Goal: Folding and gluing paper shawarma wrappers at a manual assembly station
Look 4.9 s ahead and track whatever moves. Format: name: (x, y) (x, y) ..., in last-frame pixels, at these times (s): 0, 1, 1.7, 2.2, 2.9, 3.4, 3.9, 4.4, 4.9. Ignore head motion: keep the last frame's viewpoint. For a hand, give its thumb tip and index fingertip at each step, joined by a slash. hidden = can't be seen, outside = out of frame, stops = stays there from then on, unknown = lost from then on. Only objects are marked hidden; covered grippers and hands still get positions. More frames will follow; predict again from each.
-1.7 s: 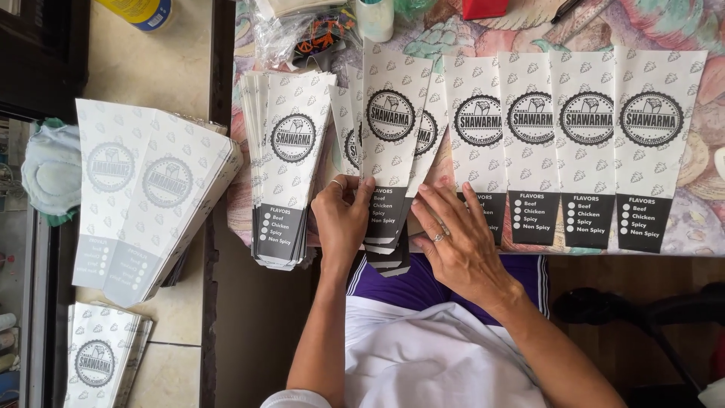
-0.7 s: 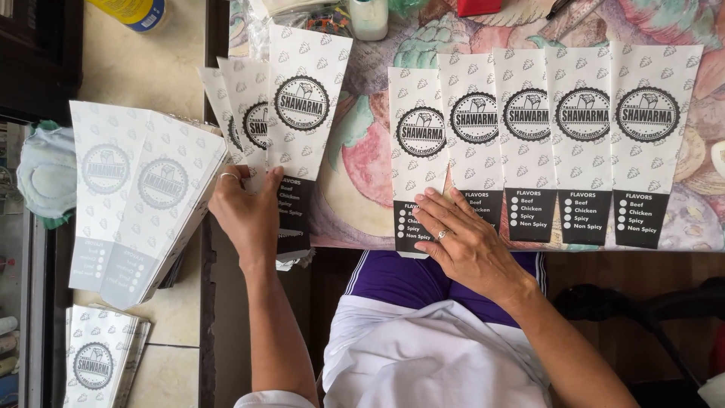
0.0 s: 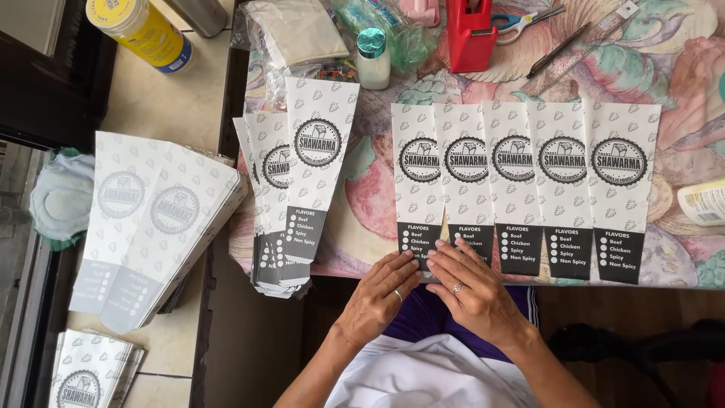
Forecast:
bunch of folded shawarma wrappers: (310, 172) (310, 172) (310, 172) (310, 172) (310, 172) (309, 171) (286, 165) (303, 163) (297, 172)
left hand: (413, 285)/(421, 274) (419, 272)/(420, 263) (416, 261)/(415, 256) (403, 265)/(424, 249) (420, 272)/(439, 250) (321, 223)/(306, 209) (290, 208)/(291, 212) (298, 205)/(298, 205) (338, 211)/(326, 207)
right hand: (426, 283)/(427, 264) (425, 270)/(425, 265) (427, 263)/(432, 263) (456, 261)/(449, 250) (470, 266)/(468, 247) (427, 266)/(422, 248) stops

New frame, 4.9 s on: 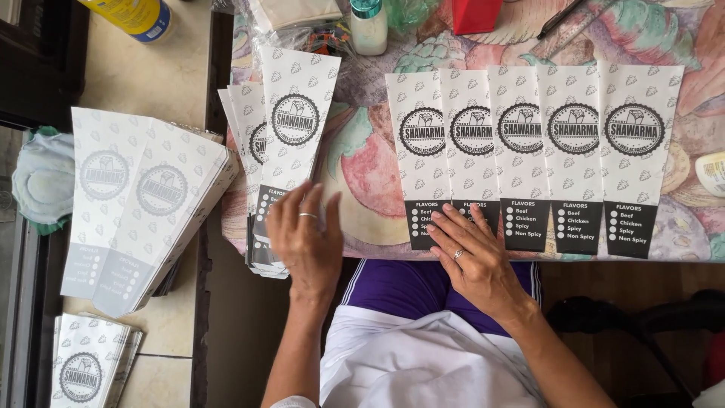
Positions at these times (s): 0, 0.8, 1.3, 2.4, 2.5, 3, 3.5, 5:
white glue bottle with red nozzle: (713, 173) (713, 173) (713, 173) (579, 231) (578, 239) (554, 256) (519, 296) (531, 322)
left hand: (334, 191)/(321, 186) (430, 182)/(430, 169) (434, 182)/(441, 171) (594, 250)/(580, 222) (592, 258)/(579, 229) (574, 276)/(565, 247) (558, 287)/(556, 286) (557, 295)/(558, 304)
right hand: (431, 246)/(425, 228) (461, 227)/(468, 210) (549, 210)/(554, 199) (654, 236)/(625, 219) (658, 235)/(635, 221) (587, 248)/(588, 269) (590, 251)/(574, 262) (593, 285)/(577, 273)

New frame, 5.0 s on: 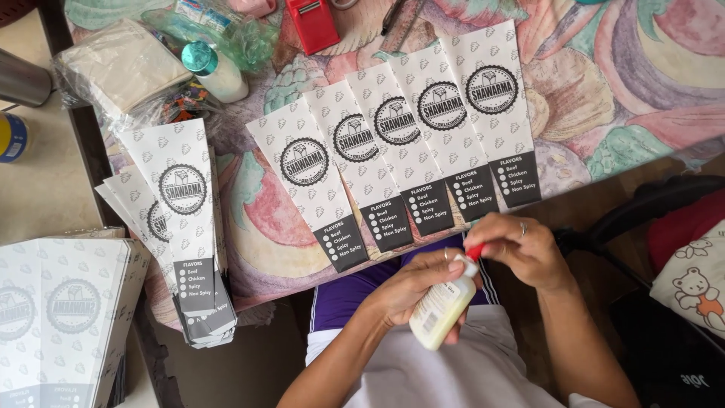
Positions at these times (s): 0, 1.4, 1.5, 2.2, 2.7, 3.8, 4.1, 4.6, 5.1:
white glue bottle with red nozzle: (444, 304) (605, 190) (599, 191) (590, 193) (598, 194) (585, 199) (577, 200) (631, 200) (553, 206)
left hand: (463, 269)/(471, 273) (517, 197)/(513, 180) (517, 203)/(512, 181) (503, 212)/(510, 182) (508, 213)/(510, 182) (489, 191)/(508, 180) (490, 191)/(510, 179) (485, 177)/(505, 168) (470, 229)/(470, 199)
right hand: (484, 251)/(470, 244) (600, 196)/(638, 188) (593, 196)/(632, 189) (582, 196)/(621, 190) (594, 196)/(633, 192) (579, 201)/(617, 197) (570, 202)/(607, 197) (637, 201)/(669, 189) (545, 212)/(578, 200)

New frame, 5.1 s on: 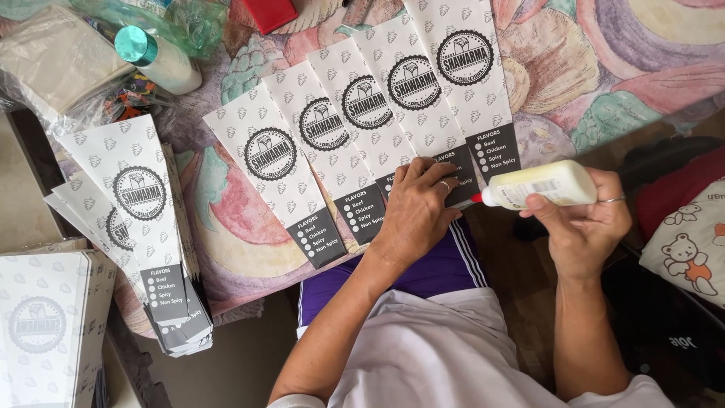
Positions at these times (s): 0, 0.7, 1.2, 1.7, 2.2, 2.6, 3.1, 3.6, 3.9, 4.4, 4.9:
white glue bottle with red nozzle: (540, 187) (509, 202) (526, 195) (521, 197) (573, 187) (489, 199) (485, 203) (459, 213) (492, 204) (498, 200) (440, 212)
left hand: (456, 214)/(453, 184) (464, 211)/(454, 182) (452, 191)/(456, 184) (434, 188)/(454, 183) (437, 184)/(445, 180) (413, 231)/(411, 204) (419, 229)/(410, 205) (410, 207)/(412, 203) (392, 206)/(412, 205) (389, 210)/(411, 204) (366, 242)/(364, 230)
right hand: (532, 194)/(567, 179) (501, 212)/(535, 191) (518, 202)/(553, 187) (514, 204)/(550, 187) (580, 192)/(610, 181) (484, 209)/(513, 188) (478, 215)/(510, 188) (451, 226)/(478, 198) (487, 210)/(518, 195) (495, 205)/(527, 188) (438, 221)/(462, 197)

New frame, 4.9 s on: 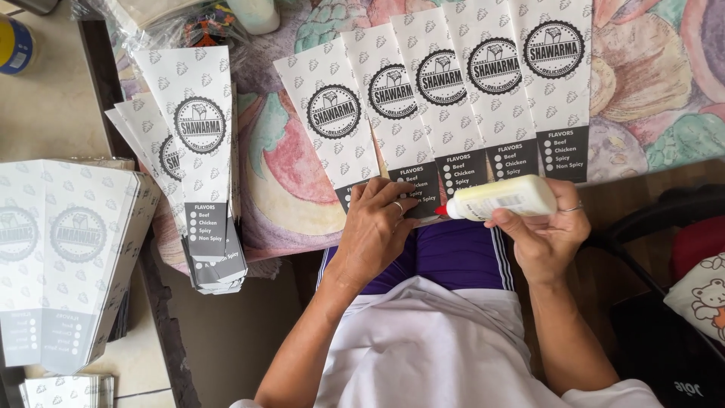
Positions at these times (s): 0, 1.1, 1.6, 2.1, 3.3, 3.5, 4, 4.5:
white glue bottle with red nozzle: (502, 201) (501, 209) (485, 210) (487, 212) (496, 212) (483, 212) (506, 208) (494, 203)
left hand: (416, 218)/(417, 206) (422, 214)/(420, 203) (411, 210)/(417, 207) (403, 212)/(415, 207) (410, 211)/(417, 204) (406, 214)/(414, 207) (392, 213)/(413, 209) (380, 197)/(393, 194)
right hand: (498, 209)/(529, 190) (498, 217)/(529, 197) (469, 220)/(502, 196) (478, 222)/(510, 198) (494, 221)/(527, 202) (478, 221)/(507, 199) (501, 215)/(533, 197) (500, 212)/(530, 195)

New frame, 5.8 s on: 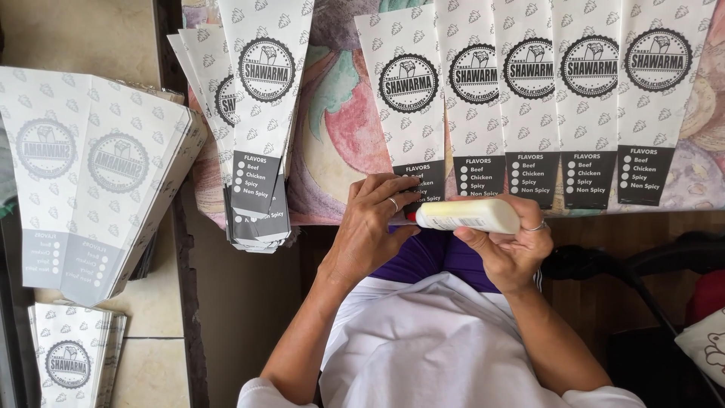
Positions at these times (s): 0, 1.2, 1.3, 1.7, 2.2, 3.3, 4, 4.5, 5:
white glue bottle with red nozzle: (468, 215) (498, 217) (478, 217) (512, 214) (508, 211) outside outside stops
folded paper shawarma wrapper: (651, 97) (651, 97) (651, 97) (651, 97) (651, 97) (651, 97) (651, 101) (644, 101) (636, 104)
left hand: (416, 232)/(420, 197) (401, 203)/(421, 199) (402, 203)/(422, 198) (404, 202)/(424, 189) (403, 202)/(425, 187) (539, 204)/(547, 203) (664, 207)/(670, 194) (653, 202)/(642, 202) (633, 198)/(623, 203)
right hand: (452, 227)/(482, 201) (488, 227)/(521, 205) (464, 228)/(498, 204) (508, 223)/(541, 201) (501, 220)/(534, 198) outside (674, 203)/(683, 197) (678, 199)/(678, 199) (677, 194)/(685, 200)

